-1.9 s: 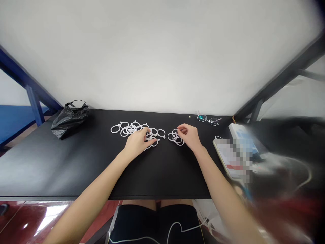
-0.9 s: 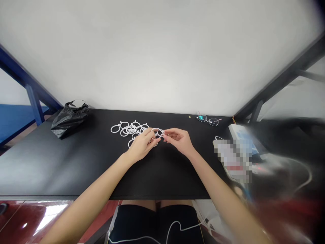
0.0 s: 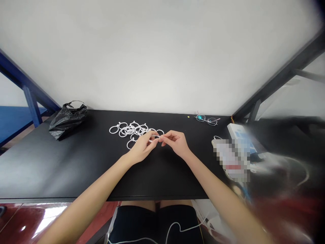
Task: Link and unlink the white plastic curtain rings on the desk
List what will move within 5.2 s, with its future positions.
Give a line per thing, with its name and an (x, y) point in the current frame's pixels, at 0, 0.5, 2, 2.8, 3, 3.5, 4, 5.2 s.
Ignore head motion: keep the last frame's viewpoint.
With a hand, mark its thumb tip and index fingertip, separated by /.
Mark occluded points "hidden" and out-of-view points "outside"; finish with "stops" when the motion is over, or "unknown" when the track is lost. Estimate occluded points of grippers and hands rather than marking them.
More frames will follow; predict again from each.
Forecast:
small bunch of white curtain rings: (158, 138) (159, 139) (173, 138) (174, 137) (173, 139) (172, 139) (174, 138) (175, 135)
left hand: (158, 139)/(159, 137) (158, 138)/(159, 140) (154, 141)/(153, 134) (155, 141)/(154, 134) stops
right hand: (161, 138)/(162, 140) (161, 139)/(163, 140) (169, 140)/(169, 136) (172, 137)/(170, 135) (170, 139)/(169, 135) (172, 138)/(169, 135) (174, 137)/(171, 134) (177, 130)/(174, 130)

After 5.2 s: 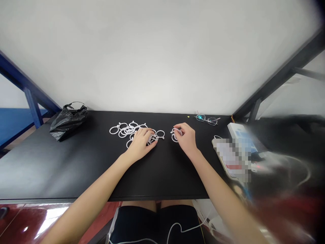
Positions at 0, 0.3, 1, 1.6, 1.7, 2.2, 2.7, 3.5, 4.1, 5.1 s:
small bunch of white curtain rings: (175, 135) (175, 135) (174, 134) (173, 134) (173, 134) (174, 135) (165, 141) (162, 138) (158, 137) (157, 139)
left hand: (156, 141)/(156, 135) (155, 141)/(156, 136) (156, 141)/(155, 136) (155, 141)/(155, 136) (156, 141)/(155, 136) (155, 141)/(155, 136) (159, 142)/(162, 134) (160, 143)/(160, 143) (158, 141)/(157, 142) (161, 143)/(160, 138)
right hand: (177, 130)/(173, 130) (176, 130)/(174, 130) (174, 129)/(173, 131) (175, 127)/(173, 130) (175, 127)/(173, 130) (175, 128)/(172, 130) (162, 137)/(161, 135) (159, 143)/(157, 134) (160, 138)/(159, 137) (160, 138)/(160, 139)

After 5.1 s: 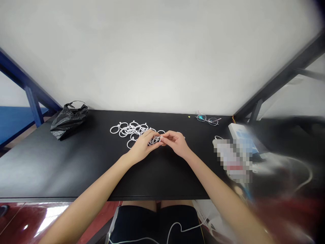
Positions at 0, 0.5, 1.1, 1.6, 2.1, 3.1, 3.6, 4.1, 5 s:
small bunch of white curtain rings: (158, 139) (159, 140) (174, 135) (174, 136) (175, 135) (171, 139) (167, 141) (166, 140) (165, 137)
left hand: (161, 143)/(161, 138) (161, 142)/(162, 140) (156, 140)/(157, 135) (156, 140)/(158, 137) (157, 143)/(158, 138) (159, 143)/(159, 137) (165, 150)/(166, 142) (164, 146)/(167, 146) (163, 144)/(165, 145)
right hand: (161, 138)/(160, 139) (161, 138)/(161, 140) (170, 136)/(169, 133) (171, 137)/(168, 135) (173, 136)/(168, 134) (172, 132)/(168, 133) (167, 134)/(166, 135) (169, 132)/(168, 134) (166, 131)/(166, 132)

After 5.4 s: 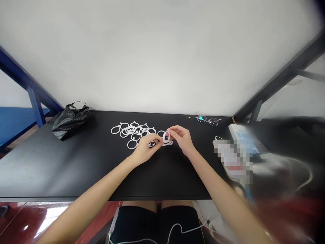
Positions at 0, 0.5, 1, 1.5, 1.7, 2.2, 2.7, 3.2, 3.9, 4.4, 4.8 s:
small bunch of white curtain rings: (167, 136) (180, 128) (173, 131) (165, 137) (164, 138) (163, 138) (162, 140) (159, 137) hidden hidden hidden
white plastic curtain ring: (166, 142) (162, 139) (168, 152) (168, 151) (168, 151) (168, 151) (168, 151) (168, 151) (167, 144) (164, 142) (162, 139)
left hand: (163, 143)/(163, 143) (163, 144)/(163, 138) (164, 155)/(171, 151) (165, 144)/(162, 137) (165, 144)/(164, 135) (164, 145)/(164, 135) (165, 146)/(166, 138) (161, 142)/(161, 132) (154, 138)/(155, 131) (161, 144)/(165, 139) (159, 139)/(160, 138)
right hand: (168, 130)/(168, 131) (183, 122)/(182, 124) (176, 126)/(176, 126) (167, 133)/(167, 131) (165, 136)/(165, 135) (163, 137)/(164, 135) (163, 136)/(164, 139) (164, 137)/(164, 137) (165, 150)/(162, 147) (164, 142)/(164, 140) (164, 140)/(164, 136)

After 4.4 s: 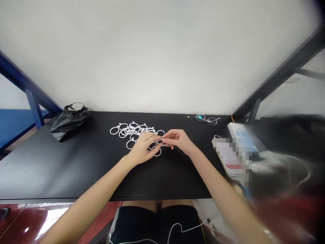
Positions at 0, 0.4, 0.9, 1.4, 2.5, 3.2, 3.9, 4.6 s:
white plastic curtain ring: (164, 142) (161, 139) (160, 135) (159, 133) (159, 136) hidden hidden hidden
pile of white curtain rings: (135, 132) (135, 132) (135, 132) (135, 132) (135, 132) (143, 135) (142, 135) (154, 139)
left hand: (160, 144)/(164, 139) (158, 138)/(159, 138) (157, 133)/(156, 130) (156, 134)/(156, 130) (159, 139)/(164, 138) (147, 132)/(140, 127) (140, 128)/(133, 122) (154, 138)/(154, 131)
right hand: (163, 142)/(163, 140) (163, 140)/(164, 136) (163, 135)/(161, 134) (164, 134)/(164, 132) (163, 133)/(165, 138) (170, 126)/(168, 131) (148, 161)/(148, 136) (163, 140)/(164, 142)

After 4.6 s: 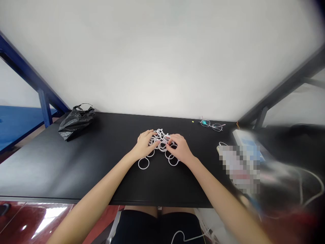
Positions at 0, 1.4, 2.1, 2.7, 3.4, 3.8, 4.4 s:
stack of white curtain rings: hidden (162, 144) (152, 137) (155, 139) (159, 143) (156, 137) (166, 150)
left hand: (159, 142)/(158, 135) (162, 147)/(163, 145) (158, 134)/(154, 126) (152, 130)/(160, 129) (152, 129)/(165, 135) (163, 144)/(168, 149) (175, 167)/(178, 168)
right hand: (167, 144)/(169, 147) (164, 146)/(165, 139) (175, 139)/(174, 137) (178, 135)/(178, 137) (170, 141)/(166, 140) (169, 136)/(164, 135) (162, 144)/(158, 142)

